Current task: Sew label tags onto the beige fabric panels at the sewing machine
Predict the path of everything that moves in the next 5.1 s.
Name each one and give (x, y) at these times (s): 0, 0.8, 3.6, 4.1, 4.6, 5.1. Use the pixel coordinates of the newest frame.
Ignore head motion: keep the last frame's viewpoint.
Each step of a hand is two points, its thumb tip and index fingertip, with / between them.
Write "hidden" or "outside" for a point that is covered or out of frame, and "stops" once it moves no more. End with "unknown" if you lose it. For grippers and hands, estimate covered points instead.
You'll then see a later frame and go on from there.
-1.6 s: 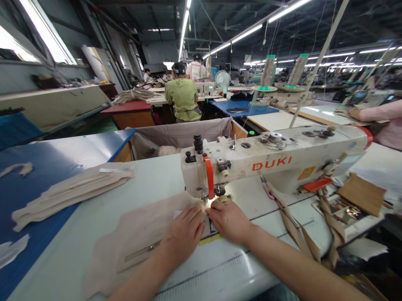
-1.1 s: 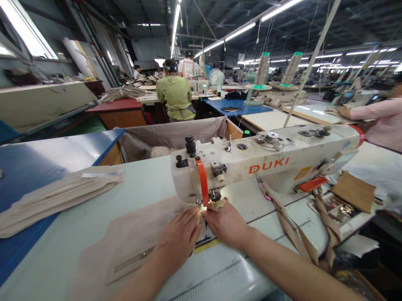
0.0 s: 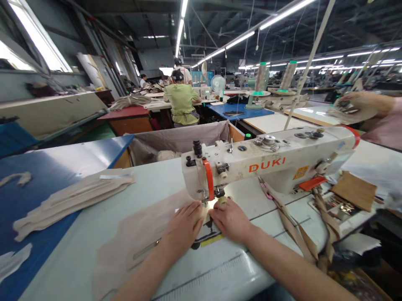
beige zippered fabric panel: (148, 238) outside (78, 199) stops
white label tag: (180, 211) (168, 281) (114, 178) stops
beige zippered fabric panel: hidden hidden hidden hidden (144, 270) (138, 279)
left hand: (201, 219)/(204, 210) outside unknown
right hand: (212, 218)/(212, 220) (214, 225)/(210, 228) (205, 268)/(210, 235) (206, 271)/(209, 236) (205, 272)/(208, 237) (200, 283)/(187, 264)

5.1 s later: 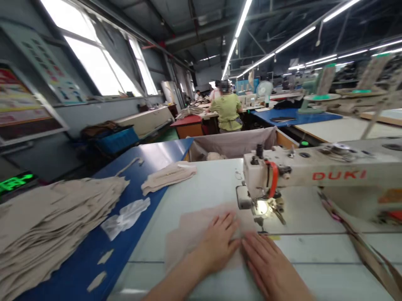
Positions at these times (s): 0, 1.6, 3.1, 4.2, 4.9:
white label tag: hidden hidden (245, 218) (227, 215) (227, 218)
left hand: (238, 242)/(239, 221) (134, 211)/(138, 210) (240, 223)/(247, 222) (245, 224)/(252, 225) (248, 229)/(253, 224)

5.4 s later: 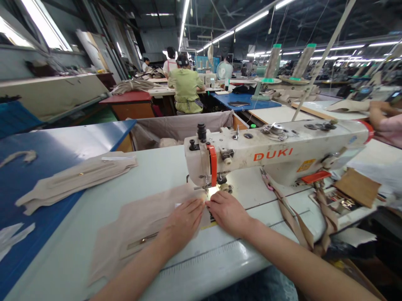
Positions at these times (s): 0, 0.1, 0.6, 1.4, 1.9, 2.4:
beige zippered fabric panel: (144, 230) (146, 228) (150, 221) (149, 221) (152, 217) (115, 266)
white label tag: (179, 205) (180, 203) (182, 199) (182, 199) (183, 194) (180, 228)
left hand: (200, 212)/(206, 206) (201, 210)/(207, 204) (203, 204)/(209, 199) (203, 204)/(208, 198) (202, 198)/(206, 193) (176, 246)/(177, 217)

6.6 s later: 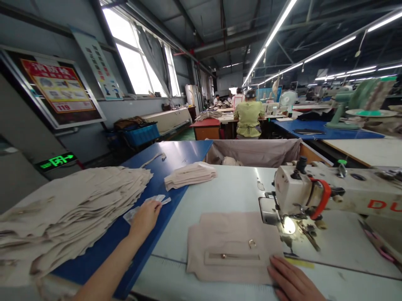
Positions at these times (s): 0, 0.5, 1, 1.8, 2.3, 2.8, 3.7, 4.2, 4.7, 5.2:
beige zippered fabric panel: (232, 246) hidden hidden (224, 235) (225, 236) (225, 234) (228, 233) (227, 234) stops
white label tag: (157, 200) (155, 201) (155, 207) (265, 235) (269, 232) (271, 232) (260, 227) (259, 230) (259, 230) (246, 226)
left hand: (160, 204)/(162, 208) (159, 205)/(161, 207) (161, 202)/(162, 204) (257, 238)/(266, 242) (263, 232)/(271, 237) (268, 230)/(269, 240) (266, 237)/(275, 240) (267, 239)/(275, 240) (268, 238)/(275, 240) (267, 239)/(272, 242)

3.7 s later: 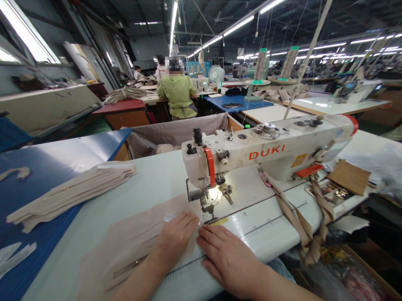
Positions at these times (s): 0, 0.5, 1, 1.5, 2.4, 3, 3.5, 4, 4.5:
beige zippered fabric panel: (137, 251) (137, 252) (136, 253) (137, 253) (152, 230) (155, 227) (155, 227) (155, 227) (149, 228)
white label tag: (183, 217) (183, 221) (183, 221) (169, 223) (179, 206) (180, 205) (180, 206) (180, 205) (173, 206)
left hand: (189, 224)/(200, 221) (191, 225)/(201, 220) (191, 224)/(201, 220) (190, 226)/(198, 224) (198, 207)/(206, 202) (201, 205)/(207, 200) (201, 205)/(207, 200) (200, 204)/(207, 200) (192, 204)/(199, 202)
right hand: (201, 265)/(194, 241) (202, 264)/(194, 241) (204, 247)/(197, 234) (204, 226)/(201, 222) (210, 204)/(210, 206) (210, 203)/(211, 206) (211, 203)/(211, 206) (211, 205)/(210, 206) (213, 206)/(212, 209)

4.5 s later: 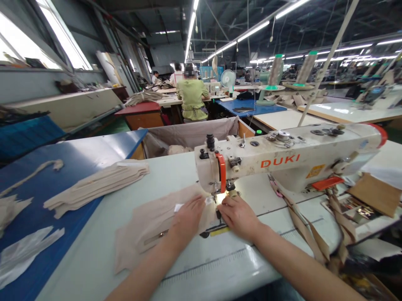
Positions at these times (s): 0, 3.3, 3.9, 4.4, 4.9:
beige zippered fabric panel: (160, 226) (95, 184) stops
white label tag: (182, 207) (125, 167) stops
beige zippered fabric panel: hidden hidden (139, 282) (147, 263) (153, 252)
white label tag: hidden hidden (196, 259) (180, 238) (181, 233)

